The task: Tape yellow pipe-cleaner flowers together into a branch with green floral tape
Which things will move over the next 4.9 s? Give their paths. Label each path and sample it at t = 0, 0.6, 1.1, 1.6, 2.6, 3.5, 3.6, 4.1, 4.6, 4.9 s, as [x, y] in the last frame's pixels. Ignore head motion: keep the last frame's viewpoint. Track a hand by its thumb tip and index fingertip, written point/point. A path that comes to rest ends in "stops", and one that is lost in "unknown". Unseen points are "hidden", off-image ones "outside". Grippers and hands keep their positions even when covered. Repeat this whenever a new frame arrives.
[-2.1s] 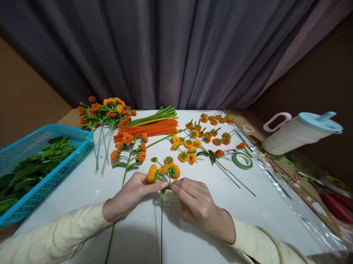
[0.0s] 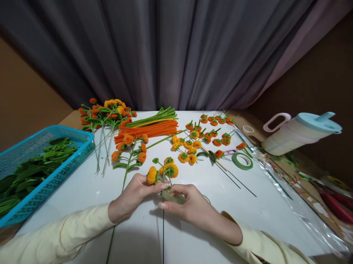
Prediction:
left hand: [167, 185]/[166, 191] [166, 182]/[166, 188] [167, 185]/[168, 190] [167, 185]/[165, 192] [168, 182]/[168, 187] [167, 193]/[171, 190] [168, 189]/[170, 193] [172, 185]/[169, 194] [170, 187]/[172, 194] [170, 191]/[165, 195]
right hand: [160, 204]/[165, 206] [177, 191]/[167, 193] [177, 185]/[168, 191] [157, 202]/[167, 201] [170, 193]/[167, 194] [158, 204]/[164, 201] [160, 203]/[163, 201] [162, 196]/[164, 205] [163, 200]/[166, 208] [165, 201]/[165, 213]

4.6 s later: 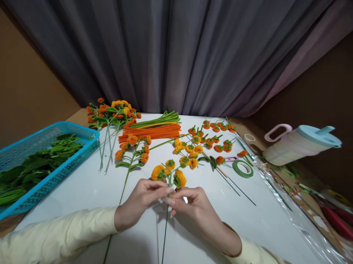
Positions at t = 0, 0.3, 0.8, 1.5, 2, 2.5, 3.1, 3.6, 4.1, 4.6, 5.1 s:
yellow pipe-cleaner flower branch: [169, 180] [166, 184] [173, 180] [174, 183] [177, 187] [172, 194] [172, 183] [169, 181] stops
left hand: [172, 188]/[173, 195] [172, 192]/[167, 195] [174, 186]/[167, 194] [175, 193]/[169, 205] [173, 190]/[174, 205] [175, 200]/[173, 221] [175, 191]/[177, 199] [175, 192]/[175, 198] [176, 192]/[174, 198] [177, 190]/[170, 196] [176, 189]/[170, 196]
right hand: [166, 200]/[167, 209] [167, 201]/[166, 214] [168, 197]/[167, 210] [171, 205]/[173, 209] [171, 208]/[170, 204] [168, 221]/[172, 212] [170, 196]/[174, 204] [169, 197]/[171, 201] stops

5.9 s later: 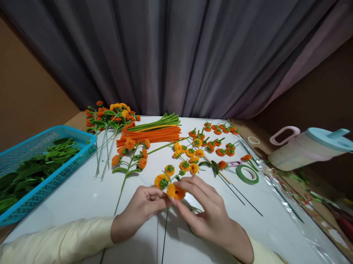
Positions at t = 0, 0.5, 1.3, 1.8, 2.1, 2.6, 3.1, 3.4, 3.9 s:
left hand: [174, 204]/[167, 208] [172, 197]/[166, 204] [169, 193]/[159, 201] [168, 195]/[161, 201] [168, 195]/[166, 200] [174, 196]/[168, 203] [171, 196]/[173, 205] [172, 196]/[171, 208] [171, 195]/[170, 207]
right hand: [177, 198]/[174, 188] [185, 195]/[181, 181] [185, 182]/[179, 182] [181, 194]/[179, 194] [178, 192]/[173, 195] [171, 199]/[170, 204] [177, 201]/[176, 207] [174, 202]/[176, 210] [167, 211]/[173, 199]

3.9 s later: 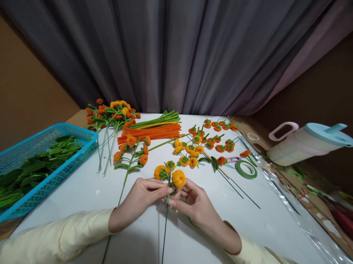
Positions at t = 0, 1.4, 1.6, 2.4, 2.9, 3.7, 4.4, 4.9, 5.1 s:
left hand: [172, 189]/[171, 200] [175, 193]/[166, 204] [174, 191]/[166, 202] [174, 191]/[168, 195] [174, 192]/[170, 200] [174, 193]/[169, 205] [170, 189]/[172, 196] [164, 199]/[165, 194] [162, 193]/[168, 198]
right hand: [169, 203]/[174, 193] [169, 199]/[173, 214] [171, 197]/[173, 210] [171, 198]/[171, 203] [170, 197]/[177, 211] [168, 197]/[171, 217] [170, 200]/[178, 219] [171, 198]/[177, 217] [170, 202]/[166, 213]

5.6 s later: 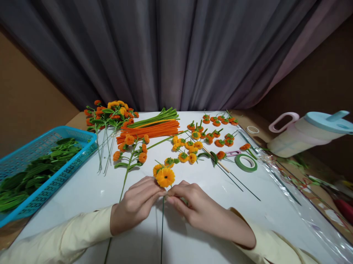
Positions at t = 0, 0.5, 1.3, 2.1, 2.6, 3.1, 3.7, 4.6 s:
left hand: [160, 191]/[168, 198] [159, 190]/[166, 191] [165, 192]/[165, 190] [170, 191]/[163, 181] [168, 178]/[163, 189] [170, 189]/[163, 189] [166, 188]/[160, 190] [162, 195]/[162, 203]
right hand: [169, 197]/[171, 210] [167, 197]/[180, 212] [166, 196]/[181, 209] [165, 199]/[168, 212] [160, 197]/[172, 215] [160, 196]/[174, 216] [162, 195]/[178, 216] [161, 193]/[173, 211]

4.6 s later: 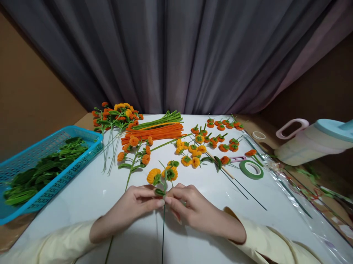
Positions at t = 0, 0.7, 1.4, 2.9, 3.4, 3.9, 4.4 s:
left hand: [165, 198]/[164, 206] [156, 186]/[161, 185] [162, 193]/[163, 192] [166, 180]/[165, 185] [168, 181]/[162, 185] [168, 181]/[166, 185] [167, 181]/[162, 187]
right hand: [164, 196]/[175, 216] [162, 196]/[180, 217] [161, 200]/[180, 221] [165, 190]/[175, 211] [164, 185]/[168, 191] [165, 180]/[168, 183] [159, 195]/[168, 203]

